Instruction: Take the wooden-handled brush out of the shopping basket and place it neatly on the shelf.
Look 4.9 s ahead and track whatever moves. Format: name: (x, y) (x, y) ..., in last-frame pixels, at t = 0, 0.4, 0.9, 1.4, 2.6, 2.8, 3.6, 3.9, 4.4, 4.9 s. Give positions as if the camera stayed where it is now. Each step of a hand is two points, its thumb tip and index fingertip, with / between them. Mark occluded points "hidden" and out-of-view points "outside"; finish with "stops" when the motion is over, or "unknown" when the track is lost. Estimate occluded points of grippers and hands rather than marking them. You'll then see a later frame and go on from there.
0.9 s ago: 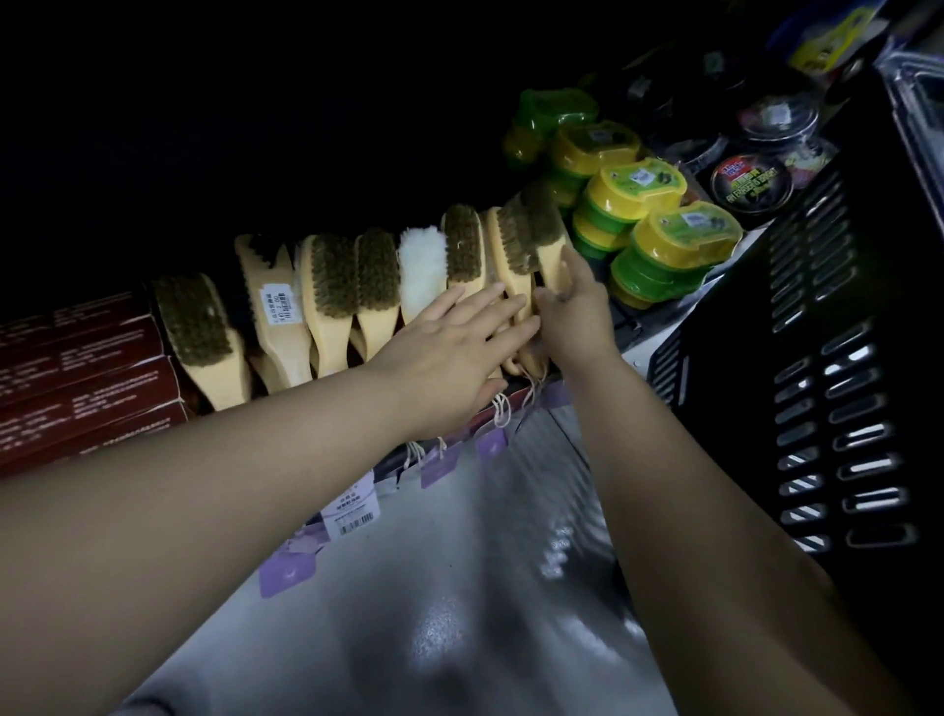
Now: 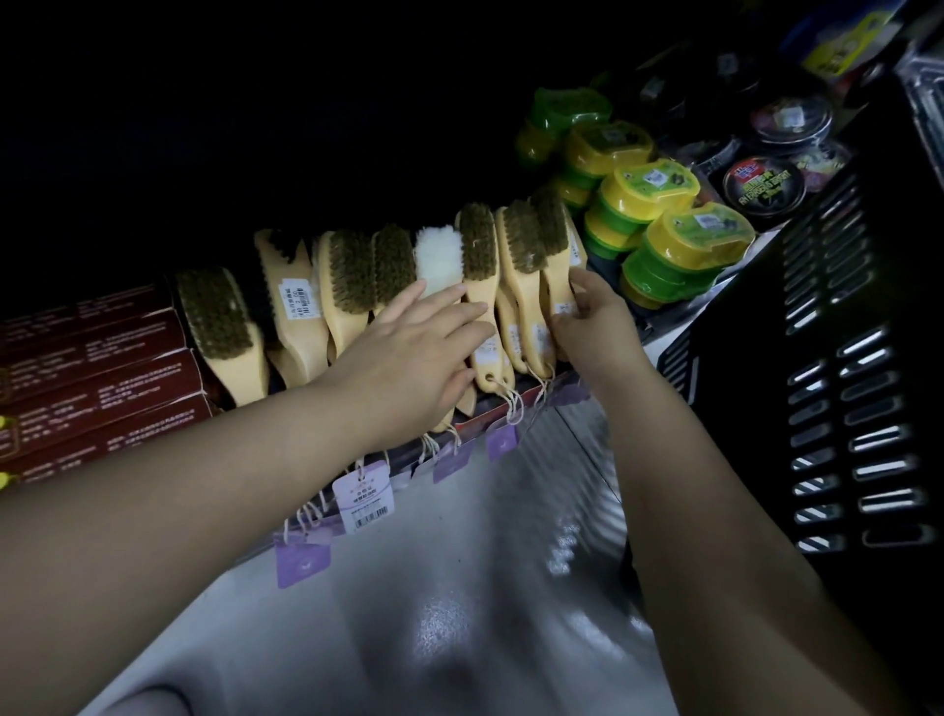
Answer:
left hand: (485, 362)/(504, 312) (469, 353)/(493, 302) (360, 312)/(365, 190) (362, 330)/(351, 212) outside outside unknown
right hand: (561, 317)/(560, 275) (560, 312)/(563, 275) (418, 360)/(446, 306) (445, 342)/(458, 287) outside outside outside outside outside outside

